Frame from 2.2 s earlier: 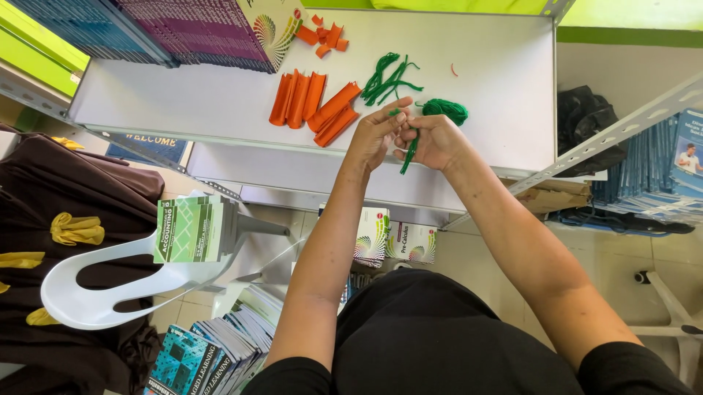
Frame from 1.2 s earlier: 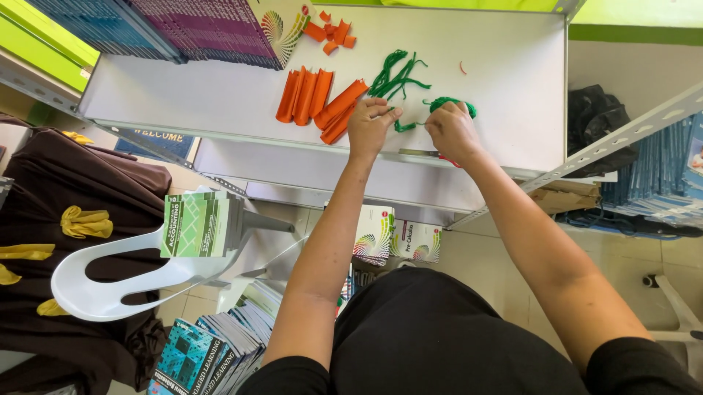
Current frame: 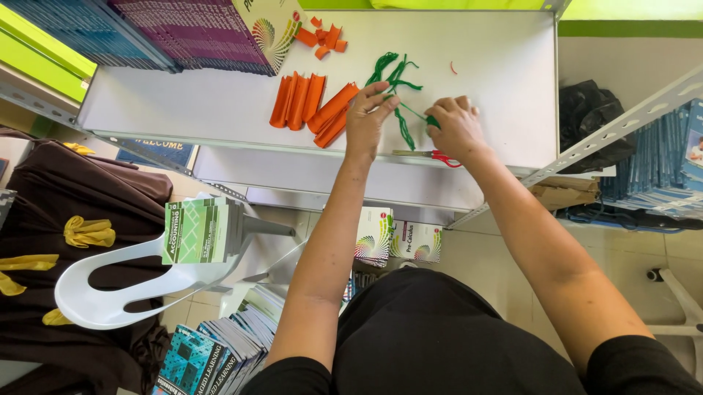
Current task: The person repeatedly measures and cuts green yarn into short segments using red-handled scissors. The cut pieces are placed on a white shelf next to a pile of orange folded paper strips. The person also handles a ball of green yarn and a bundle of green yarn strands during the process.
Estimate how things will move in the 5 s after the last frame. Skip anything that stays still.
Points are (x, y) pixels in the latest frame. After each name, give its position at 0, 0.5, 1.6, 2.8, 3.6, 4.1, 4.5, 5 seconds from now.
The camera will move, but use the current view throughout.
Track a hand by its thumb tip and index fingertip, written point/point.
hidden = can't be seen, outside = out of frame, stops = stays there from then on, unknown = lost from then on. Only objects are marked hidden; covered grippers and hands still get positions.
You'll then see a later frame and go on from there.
ball of green yarn: (436, 121) (493, 88) (505, 70) stops
small bundle of green yarn strands: (403, 128) (362, 117) (413, 127) (415, 131) (407, 121) stops
left hand: (397, 100)/(395, 95) (345, 90)/(345, 86) (401, 107)/(401, 100) (403, 106)/(404, 100) (408, 132)/(408, 97) (399, 122)/(402, 126) (396, 123)/(395, 131) (417, 130)/(417, 118)
right hand: (431, 130)/(426, 115) (499, 98)/(500, 91) (409, 102)/(396, 107) (411, 105)/(402, 114) (417, 119)/(416, 127) stops

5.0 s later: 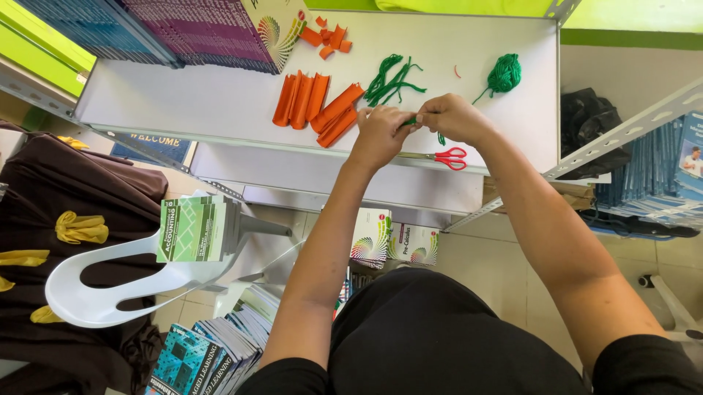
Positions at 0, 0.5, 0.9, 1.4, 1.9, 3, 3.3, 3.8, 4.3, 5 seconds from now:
red-handled scissors: (436, 157) (436, 157) (436, 157) (436, 157) (436, 157) (449, 147) (447, 163) (428, 146) (425, 143) (435, 141)
small bundle of green yarn strands: (412, 122) (405, 116) (402, 117) (421, 122) (424, 118) (414, 121) (405, 132) (399, 133) stops
left hand: (417, 129)/(418, 118) (381, 116)/(383, 119) (371, 122)/(375, 125) (426, 126)/(427, 113) (419, 118)/(420, 125) (414, 121)/(413, 124) (408, 119)/(406, 122) (401, 122)/(400, 125) stops
right hand: (420, 118)/(419, 124) (434, 122)/(428, 127) (433, 116)/(438, 121) (432, 119)/(429, 121) (433, 116)/(430, 119) (465, 158)/(464, 156) (456, 174)/(456, 169) (435, 154)/(425, 159) (430, 151)/(423, 155) (430, 152)/(427, 153)

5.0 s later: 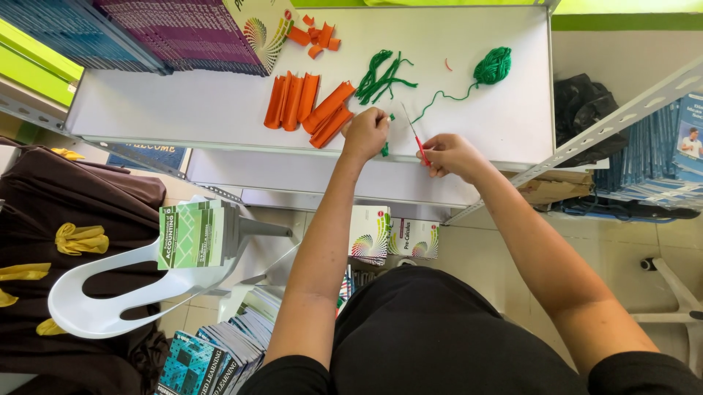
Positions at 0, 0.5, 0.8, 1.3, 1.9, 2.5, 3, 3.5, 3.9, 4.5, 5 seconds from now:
red-handled scissors: (418, 142) (413, 135) (399, 134) stops
small bundle of green yarn strands: (387, 136) (379, 127) (380, 125) (386, 124) (394, 120) (397, 120) (398, 112) (411, 118) (413, 119) (421, 122) (386, 103)
left hand: (388, 119)/(387, 122) (379, 105)/(383, 106) (380, 103)/(386, 105) (388, 107)/(393, 106) (395, 111)/(398, 107) (398, 109)/(401, 107) (392, 98)/(401, 98) (397, 102)/(401, 93) (407, 106)/(410, 95) (402, 100)/(401, 95) (360, 89)/(356, 89)
right hand: (421, 150)/(419, 152) (447, 136)/(432, 136) (420, 119)/(415, 114) (404, 116)/(405, 116) (405, 109)/(404, 114) (405, 110)/(414, 116) (406, 98)/(393, 90) (408, 95)/(405, 101) (412, 98)/(412, 103) (413, 103)/(405, 109) (414, 110)/(410, 117)

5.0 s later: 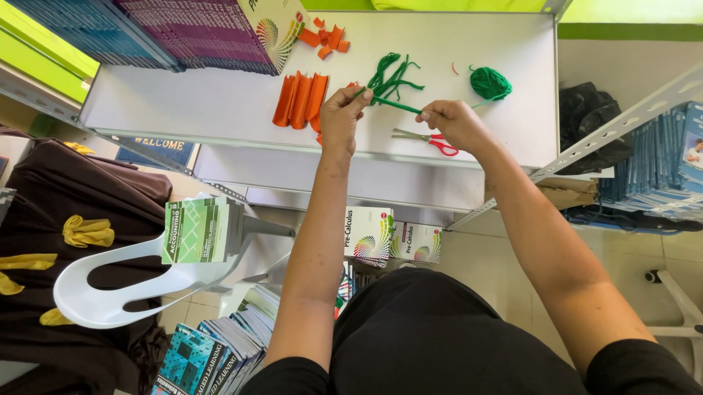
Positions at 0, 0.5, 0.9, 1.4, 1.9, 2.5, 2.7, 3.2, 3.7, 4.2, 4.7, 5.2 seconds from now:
red-handled scissors: (428, 138) (428, 138) (428, 138) (428, 138) (428, 138) (436, 137) (436, 146) (414, 149) (403, 141) (415, 141) (409, 134) (404, 130)
small bundle of green yarn strands: (395, 105) (387, 111) (399, 130) (417, 120) (404, 120) (402, 124) (396, 131) (390, 133) (389, 135) (385, 135) (387, 129) (392, 128)
left hand: (369, 91)/(366, 91) (352, 107)/(351, 106) (378, 124)/(363, 105) (418, 123)/(422, 119) (401, 121)/(405, 123) (395, 124)/(400, 128) (392, 122)/(397, 125) (389, 122)/(392, 127) (390, 123)/(392, 127) (386, 119)/(387, 119) (392, 110)/(392, 109) (396, 113)/(397, 111)
right hand: (423, 113)/(419, 120) (420, 113)/(421, 119) (415, 120)/(423, 125) (420, 121)/(422, 127) (441, 113)/(445, 100) (452, 143)/(445, 131) (448, 160)/(451, 154) (426, 159)/(417, 164) (415, 152)/(410, 154) (416, 151)/(415, 152) (427, 143)/(427, 143) (419, 128)/(413, 126)

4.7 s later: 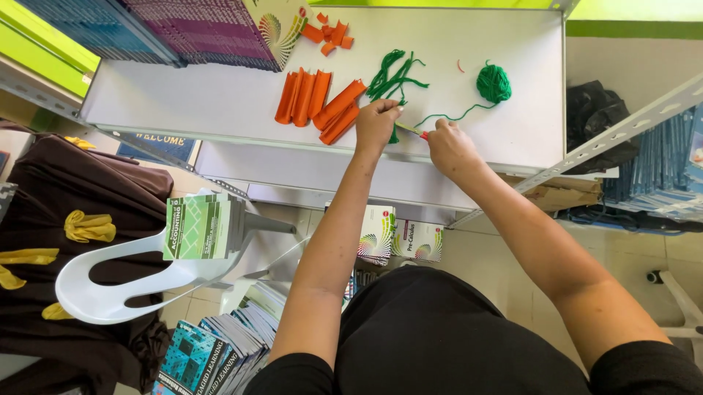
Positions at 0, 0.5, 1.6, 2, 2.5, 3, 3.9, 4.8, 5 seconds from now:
small bundle of green yarn strands: (394, 127) (400, 126) (409, 119) (399, 124) (404, 92) (394, 105) (391, 107) (405, 117) (400, 137)
left hand: (400, 108)/(400, 107) (404, 111)/(404, 109) (415, 113)/(416, 110) (406, 103)/(410, 104) (397, 82)/(402, 80) (363, 87)/(366, 88) (353, 99)/(356, 98) (418, 117)/(420, 114) (411, 115)/(417, 119)
right hand: (435, 142)/(435, 142) (426, 127)/(421, 125) (422, 110)/(439, 106) (415, 112)/(418, 100) (411, 104)/(411, 98) (423, 112)/(423, 118) (429, 110)/(430, 111) (427, 117)/(425, 119) (420, 116)/(418, 121)

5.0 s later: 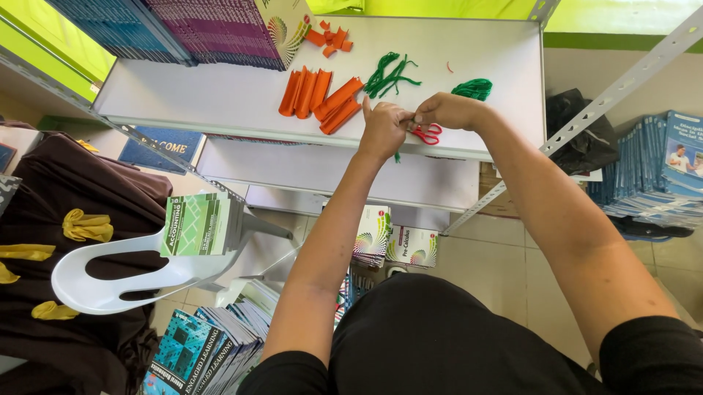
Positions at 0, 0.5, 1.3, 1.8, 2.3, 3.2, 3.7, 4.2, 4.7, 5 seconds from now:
red-handled scissors: (418, 132) (418, 132) (442, 139) (413, 146) (411, 144) (435, 112) (435, 125) (456, 124) stops
small bundle of green yarn strands: (400, 140) (396, 151) (388, 143) (383, 142) (383, 142) (384, 129) (389, 122) (402, 115) (405, 81) (399, 57)
left hand: (410, 119)/(416, 123) (399, 120)/(401, 124) (392, 120)/(395, 120) (389, 120)/(392, 127) (389, 122)/(393, 127) (387, 111)/(390, 110) (388, 97)/(387, 96) (402, 83)/(400, 81) (401, 52)/(397, 49) (400, 32)/(394, 29)
right hand: (418, 121)/(416, 125) (433, 114)/(433, 109) (457, 147)/(456, 145) (421, 158)/(414, 157) (417, 154)/(412, 151) (438, 129)/(441, 120) (452, 132)/(447, 123) (404, 103)/(409, 101) (431, 79)/(430, 84) (426, 75)/(428, 81)

